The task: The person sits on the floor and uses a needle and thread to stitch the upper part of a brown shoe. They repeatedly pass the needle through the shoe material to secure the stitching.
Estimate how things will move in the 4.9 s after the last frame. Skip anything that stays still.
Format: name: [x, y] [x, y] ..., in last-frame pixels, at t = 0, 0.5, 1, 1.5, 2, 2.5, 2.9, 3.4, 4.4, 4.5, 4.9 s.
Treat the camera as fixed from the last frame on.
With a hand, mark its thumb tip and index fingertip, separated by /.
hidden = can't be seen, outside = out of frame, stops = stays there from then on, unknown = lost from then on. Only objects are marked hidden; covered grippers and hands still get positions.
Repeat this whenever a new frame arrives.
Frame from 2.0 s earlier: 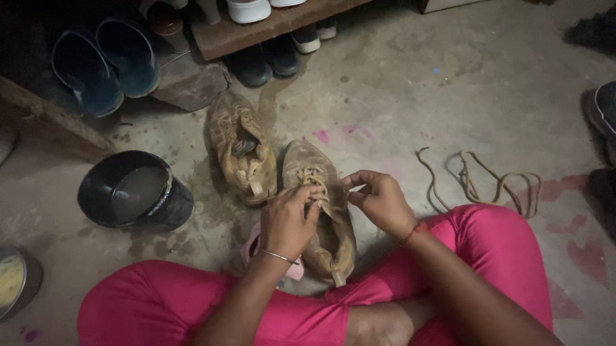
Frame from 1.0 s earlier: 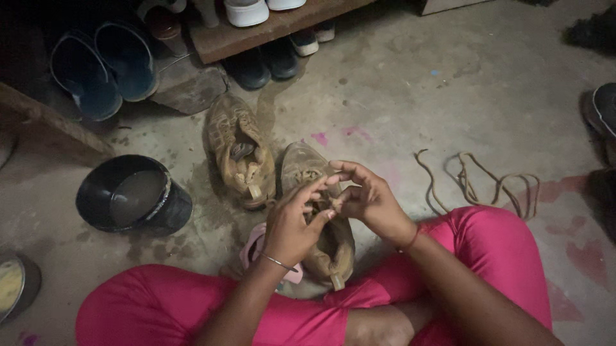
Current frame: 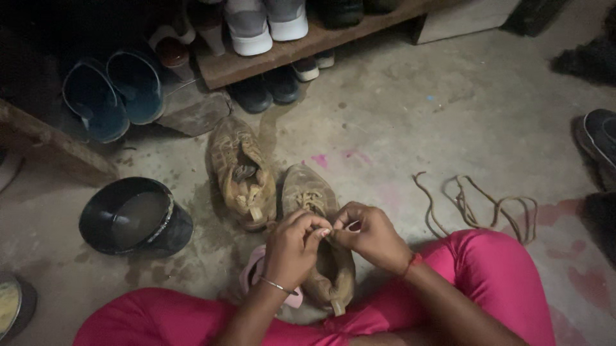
right hand: [334, 234]/[337, 231] [339, 237]/[339, 231] [338, 236]/[338, 230] [340, 238]/[342, 231] [333, 235]/[336, 226] [334, 238]/[336, 226] [330, 234]/[336, 225] [329, 234]/[331, 225] outside/[614, 198] outside [607, 230]/[601, 203]

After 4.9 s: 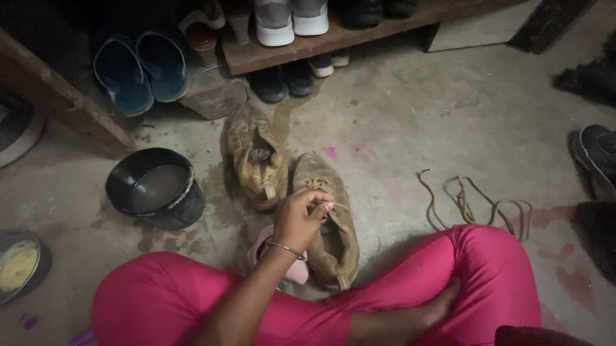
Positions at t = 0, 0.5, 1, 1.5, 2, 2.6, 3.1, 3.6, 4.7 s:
tan shoelace of the brown shoe: [333, 204] [330, 204] [335, 207] [336, 210] [339, 213] [333, 218] [334, 216] [336, 213] [332, 209]
left hand: [330, 205]/[328, 199] [327, 205]/[329, 198] [328, 210]/[331, 203] [326, 207]/[333, 203] [331, 215]/[337, 208] [331, 216]/[329, 210] [329, 219]/[329, 199] [329, 210]/[333, 208] [329, 212]/[331, 208]
right hand: [592, 212]/[589, 190] [395, 190]/[396, 173] [341, 211]/[343, 210] [340, 214]/[344, 213] [344, 218]/[348, 211] [339, 228]/[340, 218] [340, 223]/[344, 216] [342, 219]/[345, 212] [338, 220]/[341, 210]

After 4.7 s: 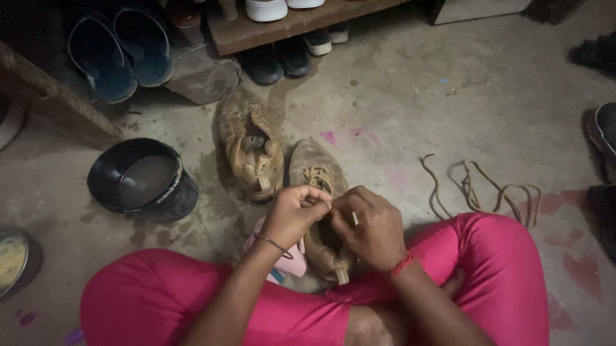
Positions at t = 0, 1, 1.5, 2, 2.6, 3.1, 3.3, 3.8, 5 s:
tan shoelace of the brown shoe: [331, 204] [331, 204] [332, 204] [328, 202] [326, 201] [332, 203] [330, 205] [329, 207] [339, 214]
left hand: [328, 206]/[330, 201] [328, 206]/[330, 198] [330, 207]/[329, 198] [327, 208]/[323, 199] [322, 208]/[314, 192] [326, 207]/[324, 192] [322, 206]/[322, 192] [320, 205]/[314, 202] [336, 219]/[331, 212]
right hand: [337, 216]/[340, 206] [335, 215]/[340, 207] [335, 215]/[339, 205] [332, 219]/[330, 202] [328, 221]/[326, 202] [337, 211]/[336, 196] [337, 209]/[341, 203] [335, 213]/[332, 205] [341, 215]/[340, 208]

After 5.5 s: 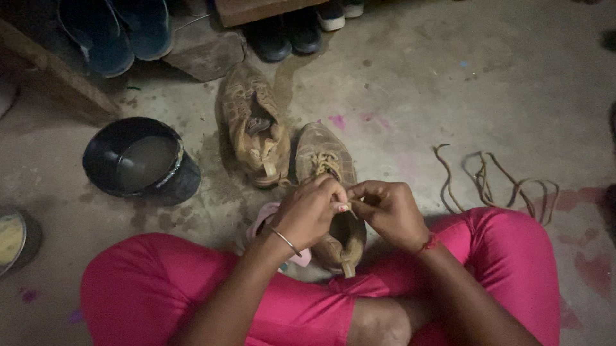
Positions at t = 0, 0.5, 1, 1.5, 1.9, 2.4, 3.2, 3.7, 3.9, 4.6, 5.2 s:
tan shoelace of the brown shoe: [348, 204] [342, 200] [344, 193] [346, 202] [349, 203] [344, 197] [338, 189] [334, 181] [334, 186] stops
left hand: [342, 202]/[341, 197] [335, 198]/[335, 191] [332, 195]/[332, 190] [335, 202]/[336, 195] [341, 203]/[337, 198] [338, 199]/[336, 198] [334, 190]/[338, 185] [329, 184]/[327, 174] [330, 188]/[325, 176] [328, 189]/[324, 176] [331, 194]/[324, 188]
right hand: [352, 203]/[347, 195] [347, 205]/[346, 197] [351, 199]/[345, 190] [354, 210]/[350, 205] [350, 210]/[351, 205] [350, 201]/[345, 194] [342, 199]/[341, 189] [340, 189]/[342, 185] [341, 193]/[343, 187] [339, 200]/[344, 195] [333, 206]/[335, 188]

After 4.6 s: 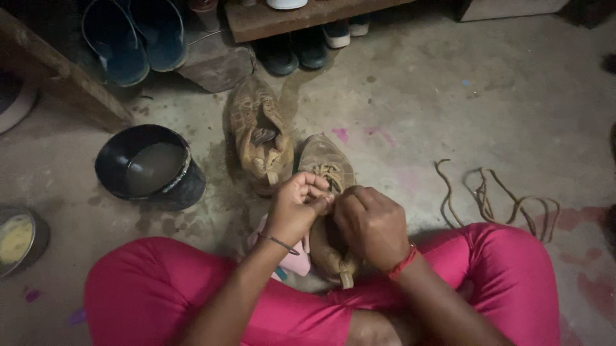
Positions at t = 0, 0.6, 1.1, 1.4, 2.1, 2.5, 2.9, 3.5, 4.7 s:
left hand: [329, 199]/[325, 186] [332, 204]/[325, 198] [332, 205]/[325, 205] [325, 199]/[329, 192] [328, 197]/[328, 191] [328, 194]/[324, 191] [330, 193]/[325, 188] [329, 196]/[330, 186] [332, 202]/[320, 194]
right hand: [339, 210]/[344, 205] [333, 216]/[336, 198] [331, 218]/[333, 201] [338, 202]/[342, 187] [340, 197]/[337, 189] [337, 200]/[335, 191] [339, 199]/[337, 190] [341, 199]/[335, 192] [347, 202]/[340, 198]

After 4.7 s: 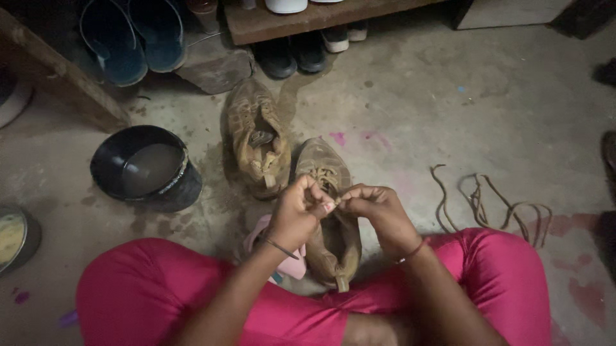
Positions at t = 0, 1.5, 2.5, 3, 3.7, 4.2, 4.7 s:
left hand: [332, 205]/[320, 196] [334, 203]/[329, 194] [338, 206]/[341, 198] [338, 206]/[339, 197] [334, 199]/[337, 192] [326, 195]/[326, 196] [330, 199]/[323, 186]
right hand: [346, 204]/[340, 201] [346, 202]/[347, 197] [349, 207]/[349, 204] [349, 208]/[347, 199] [339, 205]/[344, 196] [329, 209]/[331, 197] [339, 201]/[339, 197]

